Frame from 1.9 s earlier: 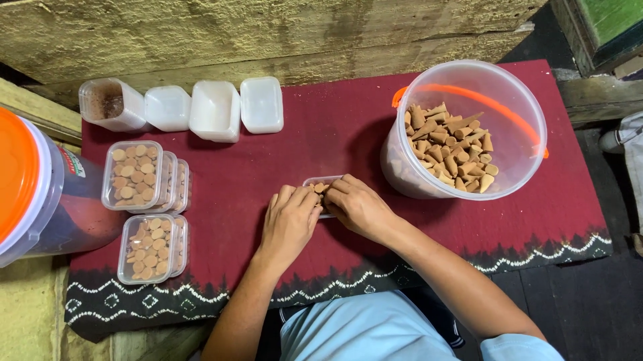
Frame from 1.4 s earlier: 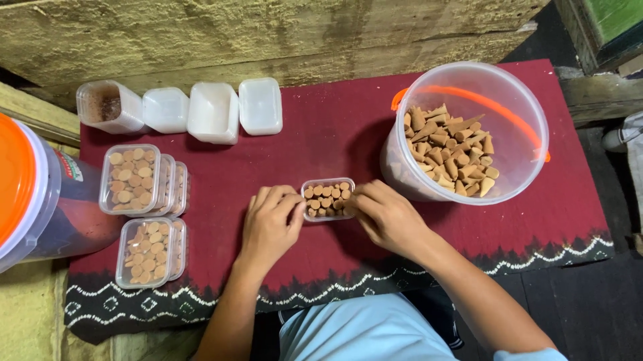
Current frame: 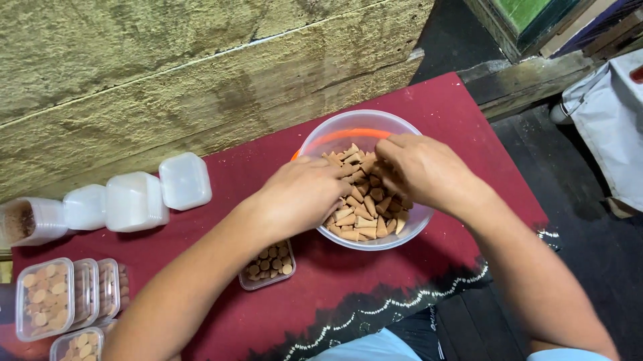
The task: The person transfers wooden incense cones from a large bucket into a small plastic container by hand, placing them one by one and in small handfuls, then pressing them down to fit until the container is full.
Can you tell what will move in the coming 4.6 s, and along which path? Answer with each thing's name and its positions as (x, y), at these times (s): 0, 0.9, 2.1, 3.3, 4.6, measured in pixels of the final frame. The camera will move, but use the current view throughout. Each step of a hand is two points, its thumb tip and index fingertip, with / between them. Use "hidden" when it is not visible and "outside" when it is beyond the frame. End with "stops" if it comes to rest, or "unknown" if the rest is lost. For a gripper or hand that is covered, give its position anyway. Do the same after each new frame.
left hand: (339, 200)/(346, 194) (344, 181)/(342, 183) (353, 199)/(360, 200) (227, 279)/(238, 257) (250, 288)/(245, 286)
right hand: (388, 179)/(383, 160) (383, 167)/(387, 157) (387, 167)/(390, 155) (305, 282)/(298, 276) (263, 286)/(263, 281)

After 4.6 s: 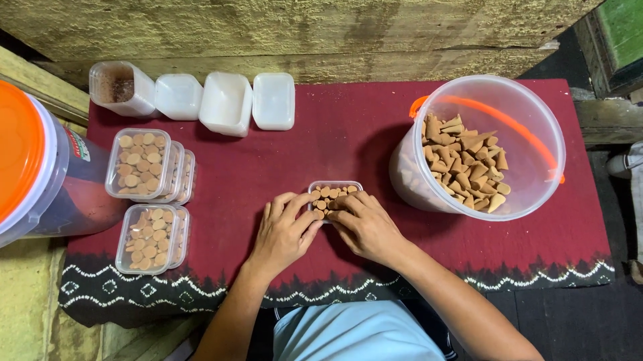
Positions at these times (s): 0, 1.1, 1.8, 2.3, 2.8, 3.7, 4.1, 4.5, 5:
tan incense cone: hidden hidden hidden hidden hidden (466, 118) (463, 120) (465, 118) (320, 118)
brown incense cone: hidden hidden hidden hidden hidden hidden (482, 137) (507, 128) (526, 137)
left hand: (320, 221)/(315, 218) (325, 231)/(322, 218) (441, 170)/(436, 164) (415, 153)/(417, 155) (422, 148)/(418, 154) (465, 125)/(466, 111) (460, 130)/(469, 116) (461, 128)/(471, 114) (322, 124)/(314, 112)
right hand: (332, 223)/(332, 219) (357, 226)/(352, 216) (527, 121)/(538, 93) (516, 133)/(520, 104) (512, 139)/(514, 113) (447, 151)/(449, 151) (494, 137)/(488, 126) (505, 138)/(499, 124) (531, 140)/(550, 128)

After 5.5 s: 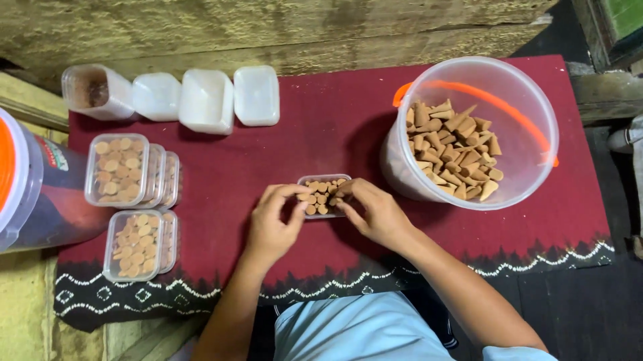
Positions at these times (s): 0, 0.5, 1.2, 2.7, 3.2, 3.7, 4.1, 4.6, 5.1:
tan incense cone: (303, 197) (312, 200) (306, 207) (307, 199) (305, 200) (305, 200) (303, 199) (303, 200) (303, 211)
left hand: (304, 203)/(305, 189) (313, 207)/(322, 193) (308, 212)/(309, 206) (306, 213)/(318, 202) (305, 213)/(315, 205) (304, 214)/(314, 206) (303, 213)/(312, 206) (303, 212)/(310, 205) (305, 219)/(313, 212)
right hand: (338, 203)/(338, 197) (340, 197)/(342, 190) (346, 197)/(348, 190) (326, 205)/(328, 202) (329, 200)/(329, 199) (328, 205)/(330, 204) stops

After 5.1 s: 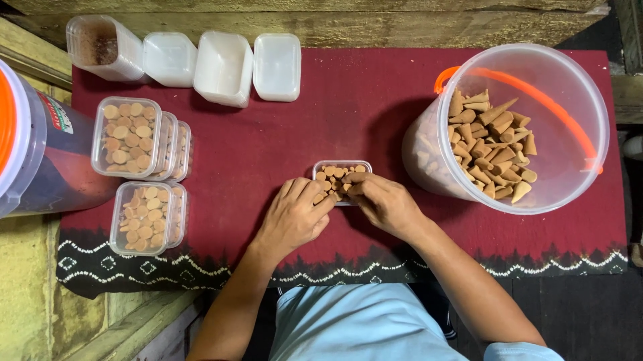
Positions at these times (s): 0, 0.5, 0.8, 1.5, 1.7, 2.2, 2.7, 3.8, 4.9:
left hand: (321, 206)/(331, 200) (322, 207)/(327, 204) (321, 208)/(326, 205) (315, 205)/(327, 203) (317, 202)/(327, 199) (325, 196)/(327, 183) (347, 196)/(349, 193) (348, 198)/(350, 196) (346, 196)/(354, 187)
right hand: (349, 194)/(351, 196) (352, 193)/(352, 195) (352, 197)/(350, 199) (347, 192)/(344, 196) (347, 192)/(344, 196) (342, 198)/(346, 188) (365, 188)/(368, 178) (368, 182)/(373, 169) (367, 203)/(356, 189)

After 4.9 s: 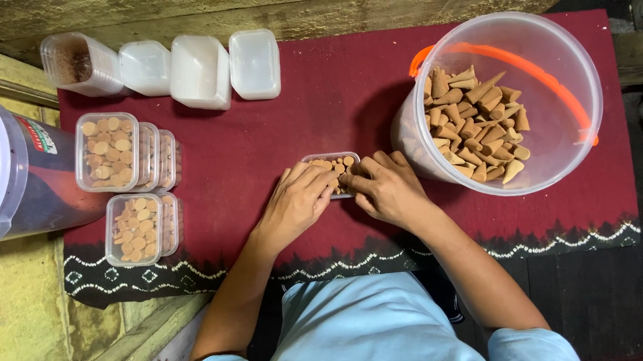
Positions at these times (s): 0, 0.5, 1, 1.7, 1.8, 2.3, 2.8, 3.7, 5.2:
left hand: (330, 188)/(338, 178) (331, 186)/(338, 177) (331, 191)/(338, 187) (330, 196)/(339, 190) (329, 195)/(338, 189) (330, 192)/(331, 182) (320, 190)/(325, 177) (317, 189)/(320, 177) (323, 200)/(321, 172)
right hand: (355, 193)/(343, 180) (357, 194)/(346, 182) (358, 197)/(343, 175) (356, 197)/(346, 176) (356, 197)/(347, 175) (353, 188)/(352, 177) (338, 194)/(337, 185) (335, 180)/(339, 174) (353, 173)/(355, 159)

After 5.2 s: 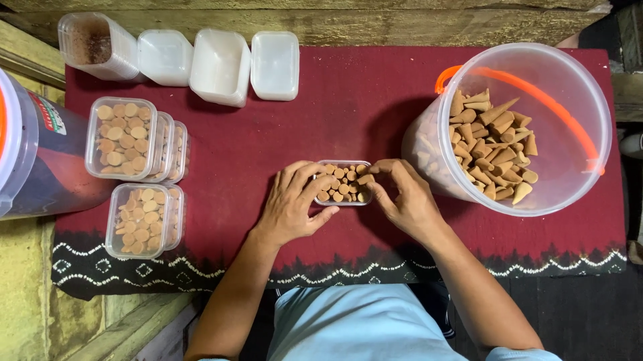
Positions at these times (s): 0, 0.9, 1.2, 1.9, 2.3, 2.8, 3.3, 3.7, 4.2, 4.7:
left hand: (335, 207)/(335, 179) (338, 200)/(342, 200) (339, 203)/(339, 202) (338, 203)/(340, 199) (342, 206)/(345, 187) (327, 209)/(326, 188) (319, 201)/(320, 200) (323, 204)/(327, 178) (327, 204)/(335, 171) (334, 208)/(336, 176)
right hand: (368, 183)/(372, 169) (354, 198)/(355, 193) (353, 198)/(355, 198) (354, 191)/(358, 187) (364, 206)/(365, 176) (355, 211)/(351, 190) (353, 203)/(344, 192) (355, 207)/(352, 189) (368, 203)/(369, 182) (369, 204)/(370, 198)

